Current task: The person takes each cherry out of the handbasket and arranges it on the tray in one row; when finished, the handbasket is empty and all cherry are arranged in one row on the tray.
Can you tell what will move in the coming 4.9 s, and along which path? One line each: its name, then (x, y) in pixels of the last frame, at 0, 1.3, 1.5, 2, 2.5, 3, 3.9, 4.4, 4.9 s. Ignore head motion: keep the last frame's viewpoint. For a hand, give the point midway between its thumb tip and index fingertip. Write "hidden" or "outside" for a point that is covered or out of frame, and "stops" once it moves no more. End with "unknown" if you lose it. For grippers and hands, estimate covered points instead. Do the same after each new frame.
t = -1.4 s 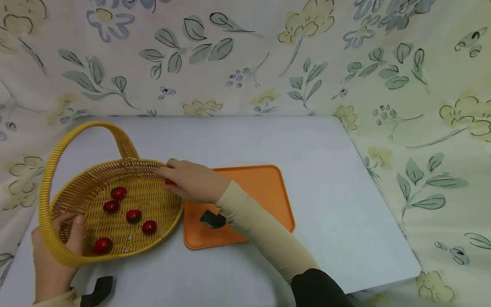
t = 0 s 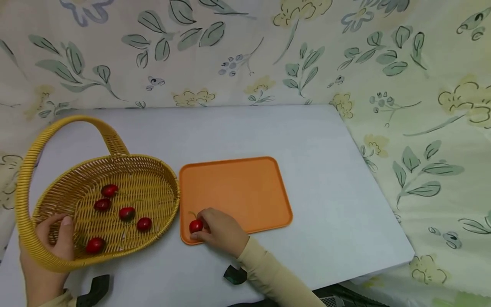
red cherry: (144, 224) (144, 224) (144, 224) (142, 228) (148, 209) (206, 201) (211, 224) (211, 229) (211, 229)
left hand: (58, 220) (46, 221) (37, 220) (45, 221) (38, 222) (37, 223) (38, 221) (41, 218) (40, 222)
right hand: (193, 231) (150, 206) (136, 221) (137, 234) (144, 214) (202, 206) (208, 227) (191, 207) (115, 221)

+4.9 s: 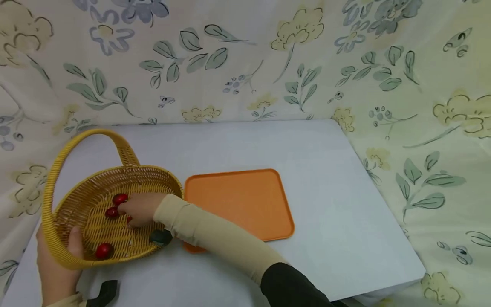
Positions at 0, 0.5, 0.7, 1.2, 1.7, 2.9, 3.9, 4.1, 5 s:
red cherry: (130, 220) (126, 216) (124, 215) (188, 195) (229, 215) (225, 234) stops
red cherry: (120, 200) (120, 200) (120, 200) (120, 200) (120, 200) (120, 200) (120, 196) (120, 196) (252, 211)
right hand: (123, 225) (129, 226) (118, 222) (177, 202) (226, 217) (213, 220) (108, 199) (110, 193) (247, 214)

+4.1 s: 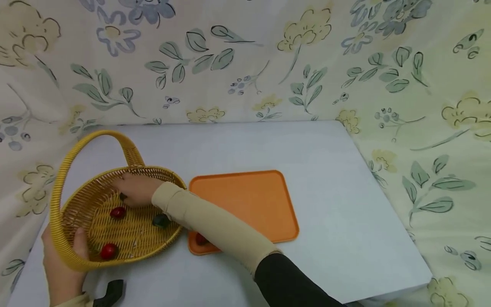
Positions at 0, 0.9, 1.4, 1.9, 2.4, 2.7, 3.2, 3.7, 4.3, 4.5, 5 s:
red cherry: (124, 196) (257, 213) (251, 233) (249, 233) (245, 234) stops
red cherry: (118, 212) (118, 212) (118, 212) (118, 212) (118, 212) (118, 212) (116, 213) (173, 186) (268, 227) (262, 228) (258, 230)
right hand: (115, 193) (252, 216) (247, 234) (246, 235) (206, 198) (120, 212) (114, 218) (169, 193) (267, 227) (262, 232) (258, 233)

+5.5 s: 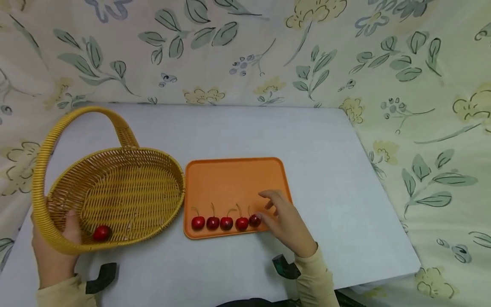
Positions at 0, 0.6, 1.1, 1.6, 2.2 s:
red cherry: (102, 234) (102, 234) (102, 236) (117, 219) (259, 186)
right hand: (255, 206) (105, 228) (97, 245) (112, 230) (253, 186)

